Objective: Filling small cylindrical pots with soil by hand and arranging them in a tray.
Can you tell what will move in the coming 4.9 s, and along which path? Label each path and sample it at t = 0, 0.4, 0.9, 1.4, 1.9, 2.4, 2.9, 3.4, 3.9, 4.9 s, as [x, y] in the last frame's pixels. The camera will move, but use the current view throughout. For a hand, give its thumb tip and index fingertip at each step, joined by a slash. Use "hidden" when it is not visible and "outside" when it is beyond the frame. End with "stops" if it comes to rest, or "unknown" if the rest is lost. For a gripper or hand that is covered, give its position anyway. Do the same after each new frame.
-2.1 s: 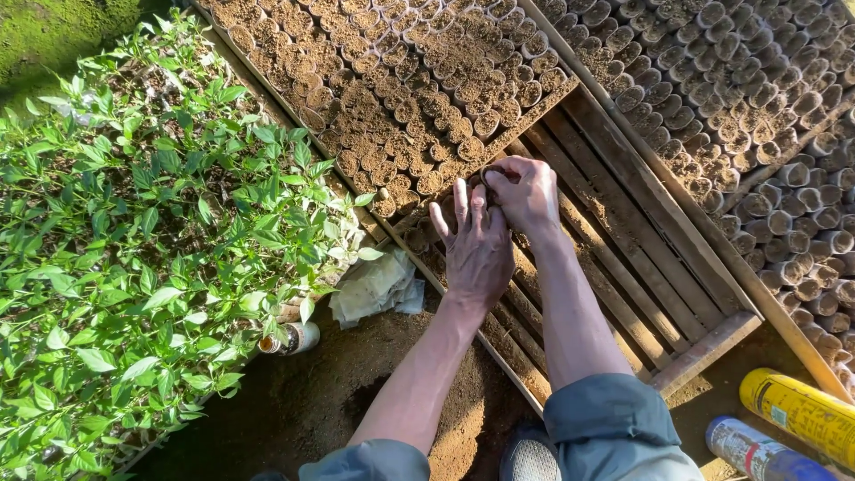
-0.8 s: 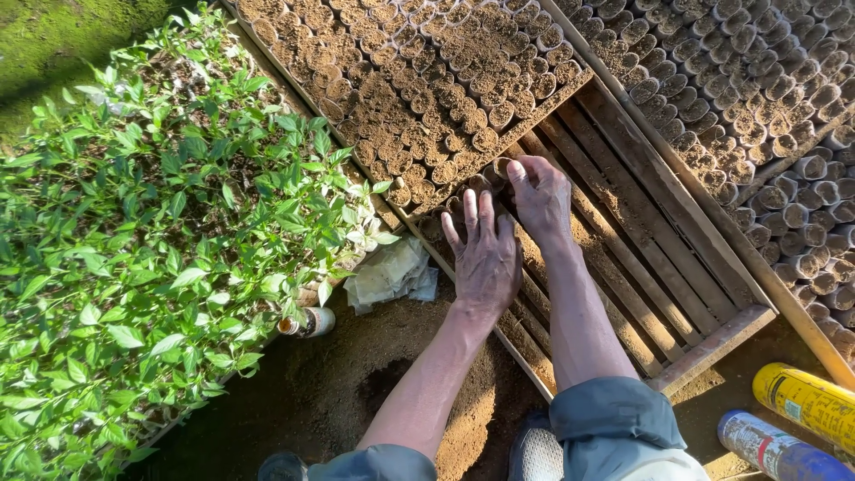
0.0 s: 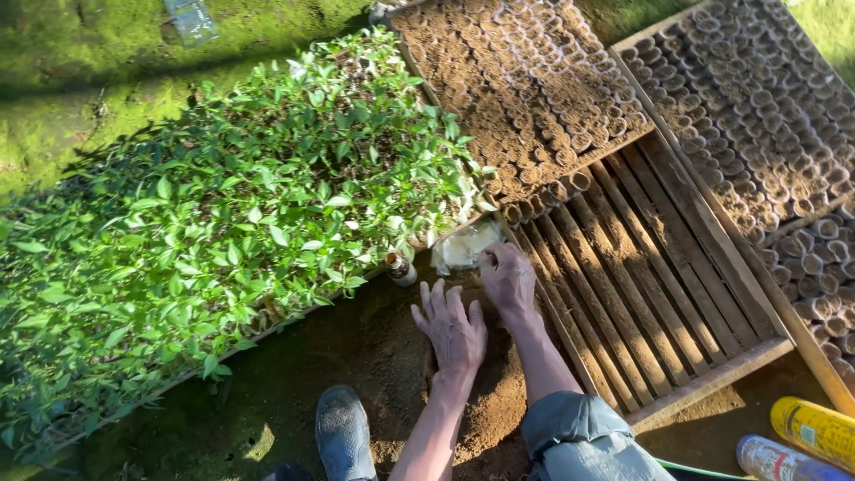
small translucent plastic sleeve pot: hidden [459, 254] [459, 327] [438, 352] [428, 355] [428, 353] [431, 352] [435, 354] [449, 358] [437, 357]
left hand: [476, 305]/[462, 291] [453, 313]/[440, 302] [440, 331]/[424, 321] [423, 338]/[435, 348] [406, 338]/[420, 343] [405, 338]/[419, 343] [409, 335]/[420, 341] [425, 359]/[424, 347] [446, 366]/[450, 361] [432, 361]/[437, 369]
right hand: [481, 255]/[484, 253] [467, 250]/[468, 249] [466, 324]/[464, 325] [456, 346]/[457, 350] [435, 382]/[436, 377] [435, 375]/[434, 373] [439, 372]/[436, 374] [447, 368]/[442, 372] [452, 368]/[449, 370] [443, 364]/[446, 366]

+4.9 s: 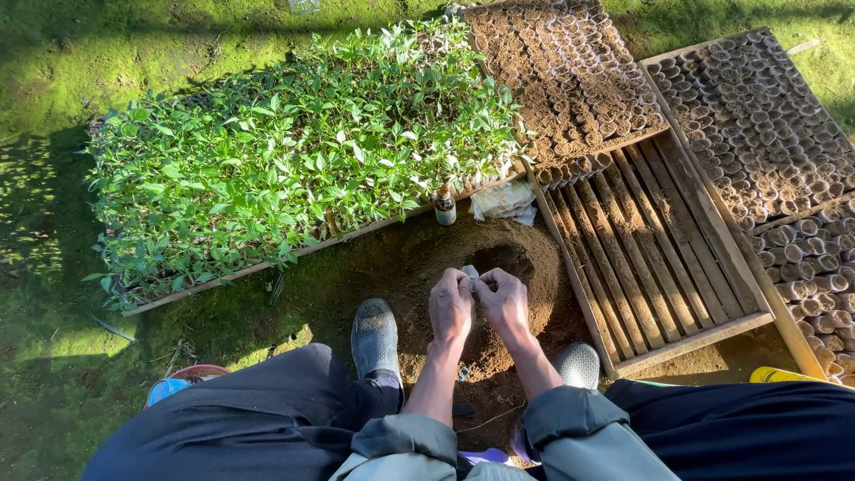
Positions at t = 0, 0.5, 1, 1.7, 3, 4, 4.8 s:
left hand: [467, 277]/[469, 285] [476, 287]/[477, 290] [457, 285]/[459, 287] [461, 284]/[464, 288] [479, 283]/[480, 285] [456, 276]/[457, 273] [458, 273]/[460, 270]
right hand: [474, 284]/[476, 288] [485, 283]/[485, 285] [469, 291]/[476, 270] [483, 283]/[480, 279] [485, 282]/[488, 292] [478, 281]/[481, 289] [486, 272]/[478, 271]

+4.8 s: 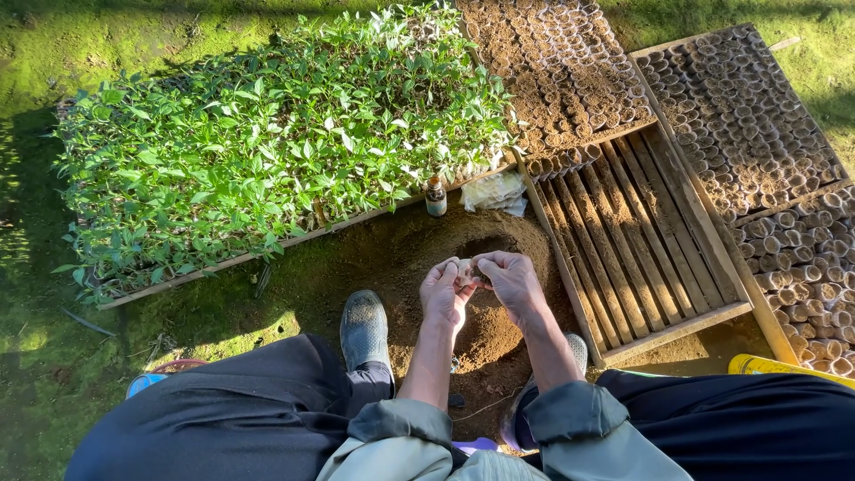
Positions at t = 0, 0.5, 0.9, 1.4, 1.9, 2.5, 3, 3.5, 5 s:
right hand: [481, 262]/[472, 260] [480, 263]/[473, 260] [481, 263]/[473, 259] [481, 267]/[470, 258] [466, 279]/[467, 279] [466, 287]/[465, 282] [476, 273]/[476, 255] [473, 302]/[468, 297] [477, 268]/[464, 262]

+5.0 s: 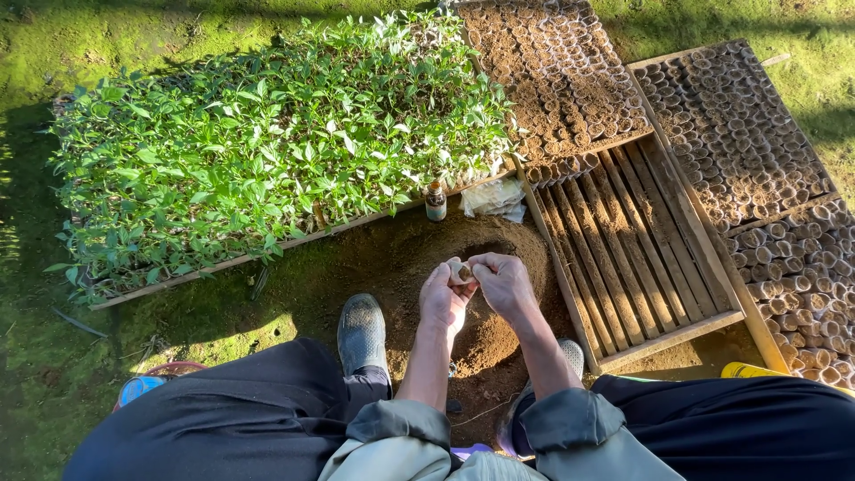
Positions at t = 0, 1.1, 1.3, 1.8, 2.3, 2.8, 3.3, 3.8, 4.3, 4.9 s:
left hand: [441, 262]/[453, 257] [443, 261]/[462, 251] [443, 260]/[464, 250] [437, 261]/[454, 254] [445, 259]/[459, 254] [448, 260]/[462, 258] [459, 260]/[463, 254] [444, 259]/[451, 255] [430, 257]/[448, 256] [433, 254]/[452, 253]
right hand: [477, 271]/[464, 265] [478, 286]/[474, 267] [458, 307]/[459, 296] [487, 265]/[485, 262] [477, 256]/[468, 251] [480, 260]/[466, 255] [467, 273]/[464, 270] [470, 289]/[470, 264] [469, 294]/[465, 295] [471, 254]/[463, 248]

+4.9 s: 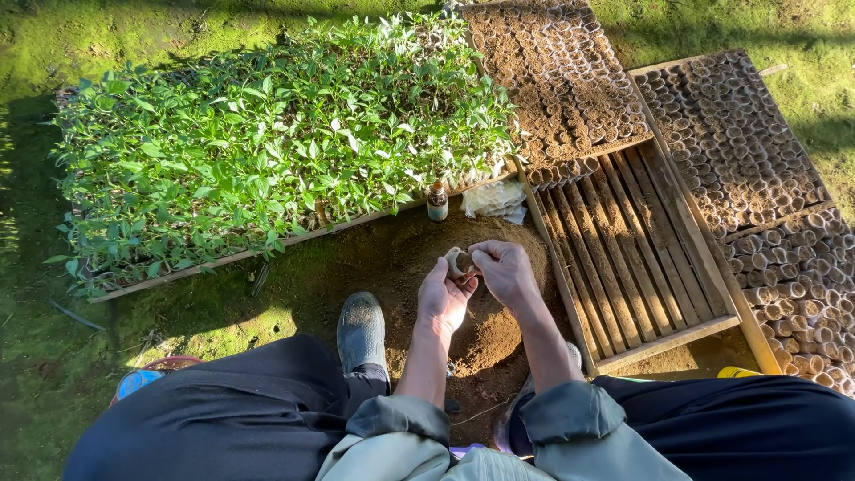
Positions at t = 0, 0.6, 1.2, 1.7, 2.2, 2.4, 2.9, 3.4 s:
small translucent plastic sleeve pot: [460, 263] [462, 262] [452, 262] [453, 262] [460, 261] [463, 261] [464, 260] [480, 254]
left hand: [438, 254]/[457, 254] [445, 257]/[459, 248] [436, 261]/[448, 258] [434, 257]/[449, 257] [441, 252]/[456, 251] [446, 250]/[462, 253] [451, 255]/[462, 246] [464, 249]/[475, 241]
right hand: [478, 255]/[469, 249] [473, 259]/[472, 251] [484, 264]/[488, 256] [460, 309]/[460, 300] [478, 264]/[478, 260] [471, 255]/[466, 248] [466, 257]/[470, 255] [483, 252]/[493, 249]

